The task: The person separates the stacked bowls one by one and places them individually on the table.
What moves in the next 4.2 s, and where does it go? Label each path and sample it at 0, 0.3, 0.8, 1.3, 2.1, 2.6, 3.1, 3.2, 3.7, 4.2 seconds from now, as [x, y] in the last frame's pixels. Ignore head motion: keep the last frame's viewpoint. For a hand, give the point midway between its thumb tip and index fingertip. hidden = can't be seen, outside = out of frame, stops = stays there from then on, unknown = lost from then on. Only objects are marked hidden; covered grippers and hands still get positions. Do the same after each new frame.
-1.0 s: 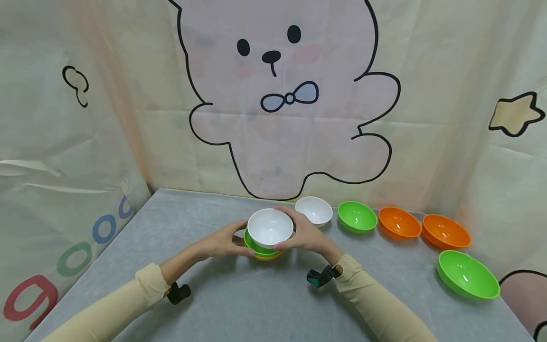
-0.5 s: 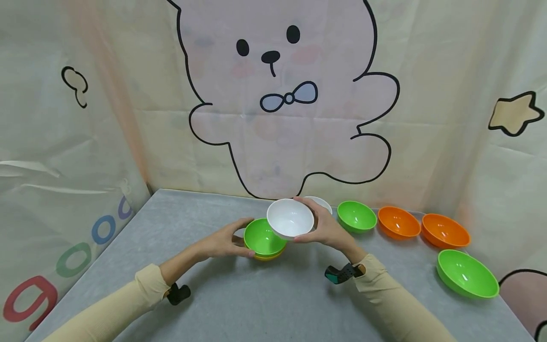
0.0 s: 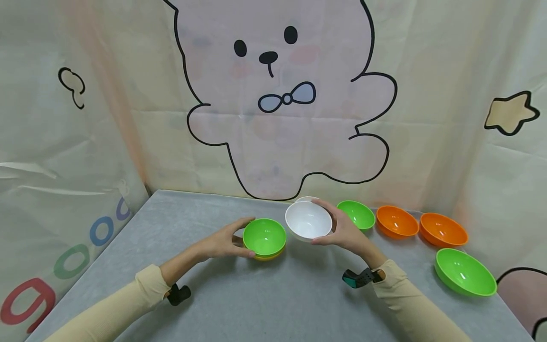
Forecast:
white plastic bowl: [309, 220] [319, 225] [340, 233] [359, 241] [388, 251] [401, 256] [406, 257] stops
right hand: [315, 222] [326, 225] [346, 232] [366, 240] [396, 250] [408, 255] [416, 255] stops

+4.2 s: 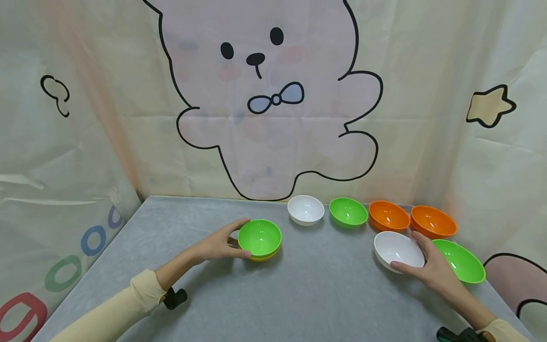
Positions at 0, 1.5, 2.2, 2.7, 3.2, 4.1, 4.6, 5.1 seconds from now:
right hand: [409, 247] [344, 235] [310, 232] [294, 233] [280, 235] [267, 237] [265, 237] [269, 230]

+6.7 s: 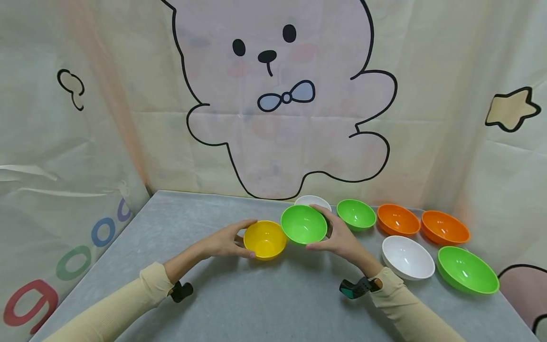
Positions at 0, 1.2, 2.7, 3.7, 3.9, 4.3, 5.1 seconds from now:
green plastic bowl: [303, 225] [326, 236] [349, 246] stops
right hand: [311, 227] [335, 237] [358, 248] stops

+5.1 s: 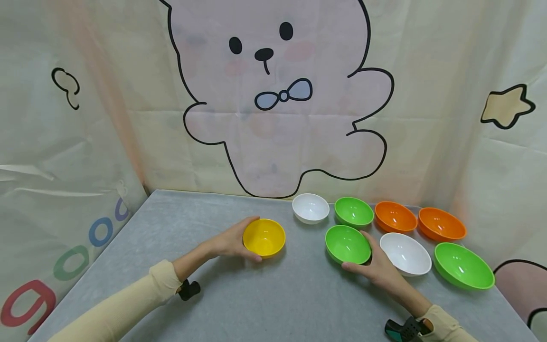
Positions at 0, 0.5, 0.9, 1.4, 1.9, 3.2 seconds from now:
yellow plastic bowl: [264, 238] [267, 237] [277, 236] [290, 236] [295, 236] [302, 238]
left hand: [264, 238] [267, 237] [277, 235] [290, 235] [295, 236] [304, 237]

